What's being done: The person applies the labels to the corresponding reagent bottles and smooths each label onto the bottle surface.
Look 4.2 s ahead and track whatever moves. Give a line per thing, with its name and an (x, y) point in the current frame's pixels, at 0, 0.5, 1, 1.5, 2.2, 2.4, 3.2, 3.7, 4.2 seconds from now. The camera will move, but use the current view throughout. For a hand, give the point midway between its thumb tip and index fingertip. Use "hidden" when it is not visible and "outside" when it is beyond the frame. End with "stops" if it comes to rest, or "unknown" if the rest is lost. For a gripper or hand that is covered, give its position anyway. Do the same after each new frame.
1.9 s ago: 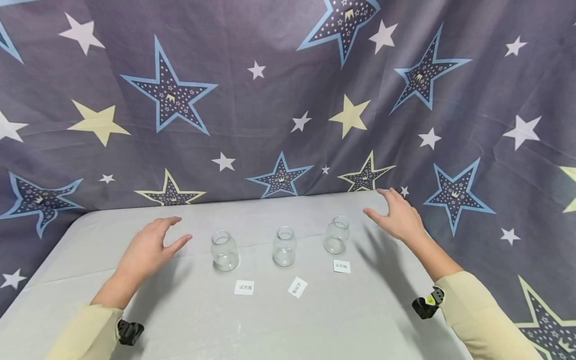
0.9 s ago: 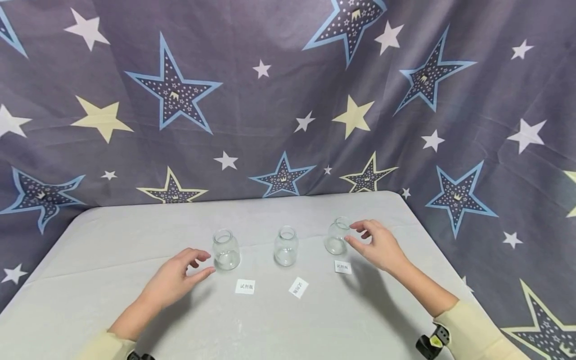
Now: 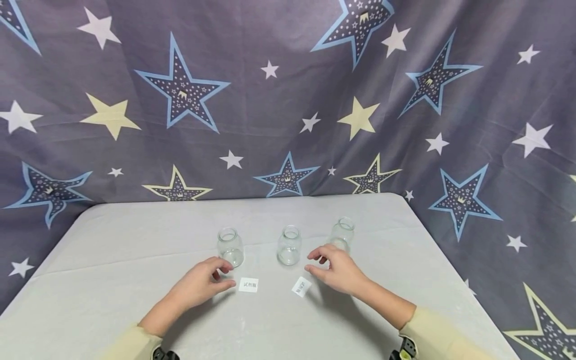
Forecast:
left hand: (229, 275) (237, 281) (239, 282) (238, 285) (237, 286) (235, 286) (236, 283) (237, 282) (244, 280)
right hand: (302, 262) (278, 272) (256, 279) (248, 285) (248, 286) (248, 287) (252, 280) stops

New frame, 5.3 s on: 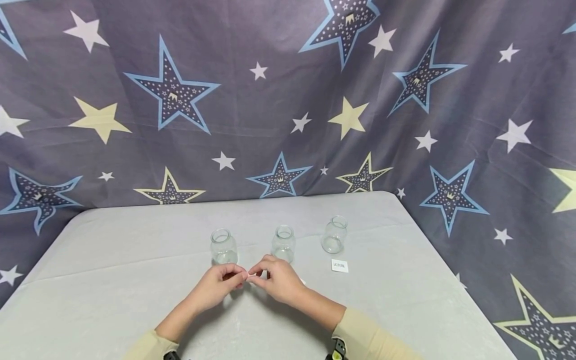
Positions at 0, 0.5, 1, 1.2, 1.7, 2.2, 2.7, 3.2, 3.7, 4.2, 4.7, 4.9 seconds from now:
white printed label: (248, 276) (247, 276) (251, 274) (253, 272) (257, 268) (262, 264) (272, 260) (273, 262) (272, 263) (271, 264) (268, 264) (264, 263)
blank label backing paper: hidden hidden hidden hidden (250, 273) (250, 274) (247, 277) (242, 289) stops
left hand: (242, 275) (242, 275) (242, 277) (241, 278) (239, 278) (236, 279) (234, 281) (229, 290) (224, 293) (224, 293) (232, 277) (236, 272)
right hand: (243, 276) (243, 275) (250, 273) (252, 272) (258, 267) (266, 261) (275, 258) (276, 260) (274, 261) (274, 261) (270, 260) (267, 261)

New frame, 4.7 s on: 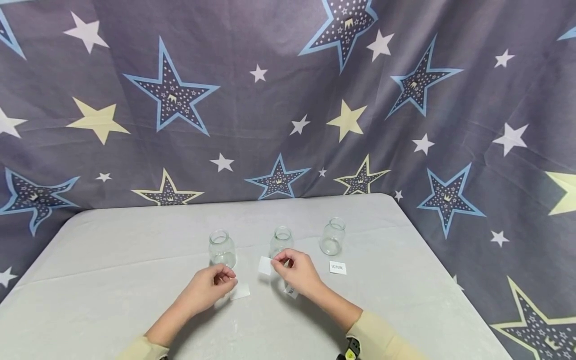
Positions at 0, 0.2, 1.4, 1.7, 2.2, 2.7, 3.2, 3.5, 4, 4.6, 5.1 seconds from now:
white printed label: (266, 266) (263, 265) (254, 268) (253, 266) (252, 267) (247, 268) (236, 266) (231, 266) (227, 264) (223, 262) (223, 260)
left hand: (230, 279) (235, 274) (245, 266) (243, 267) (239, 265) (233, 266) (223, 269) (219, 268) (215, 267) (211, 265) (210, 263)
right hand: (268, 262) (265, 263) (252, 273) (249, 275) (254, 270) (251, 265) (240, 266) (236, 265) (231, 263) (227, 260) (227, 259)

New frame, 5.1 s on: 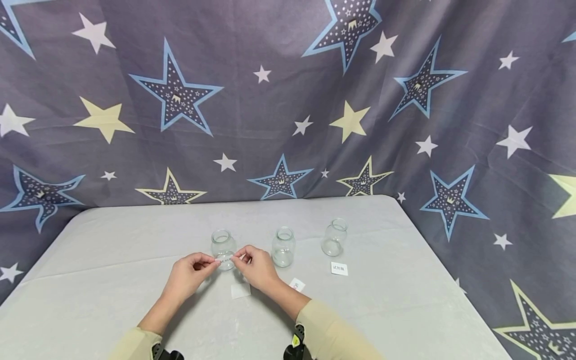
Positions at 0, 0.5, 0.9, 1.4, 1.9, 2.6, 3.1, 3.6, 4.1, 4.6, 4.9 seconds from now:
left hand: (212, 262) (210, 261) (209, 258) (209, 252) (210, 251) (211, 255) (210, 255) (208, 258) (211, 266) (229, 272) (236, 273)
right hand: (229, 258) (228, 257) (227, 250) (222, 248) (229, 246) (226, 252) (229, 250) (231, 250) (235, 255) (244, 262) (251, 265)

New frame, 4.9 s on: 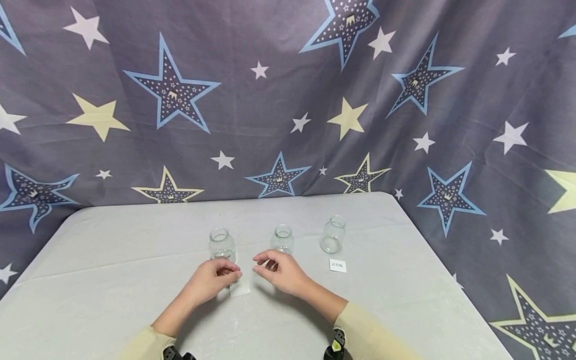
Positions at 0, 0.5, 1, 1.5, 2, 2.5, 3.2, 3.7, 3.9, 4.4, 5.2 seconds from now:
left hand: (235, 271) (249, 272) (263, 277) (278, 287) stops
right hand: (250, 264) (264, 268) (283, 264) (293, 272) (292, 279) (290, 283) (290, 283) (290, 284) (290, 283) (290, 281) (292, 277)

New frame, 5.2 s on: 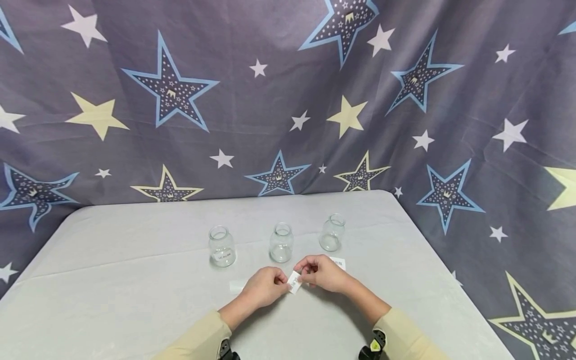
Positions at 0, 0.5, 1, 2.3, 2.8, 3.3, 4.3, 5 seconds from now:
white printed label: (294, 281) (293, 277) (294, 277) (292, 281) (290, 276) (288, 271) stops
left hand: (282, 286) (282, 283) (279, 271) (279, 275) (278, 269) stops
right hand: (291, 276) (291, 271) (289, 268) (286, 269) stops

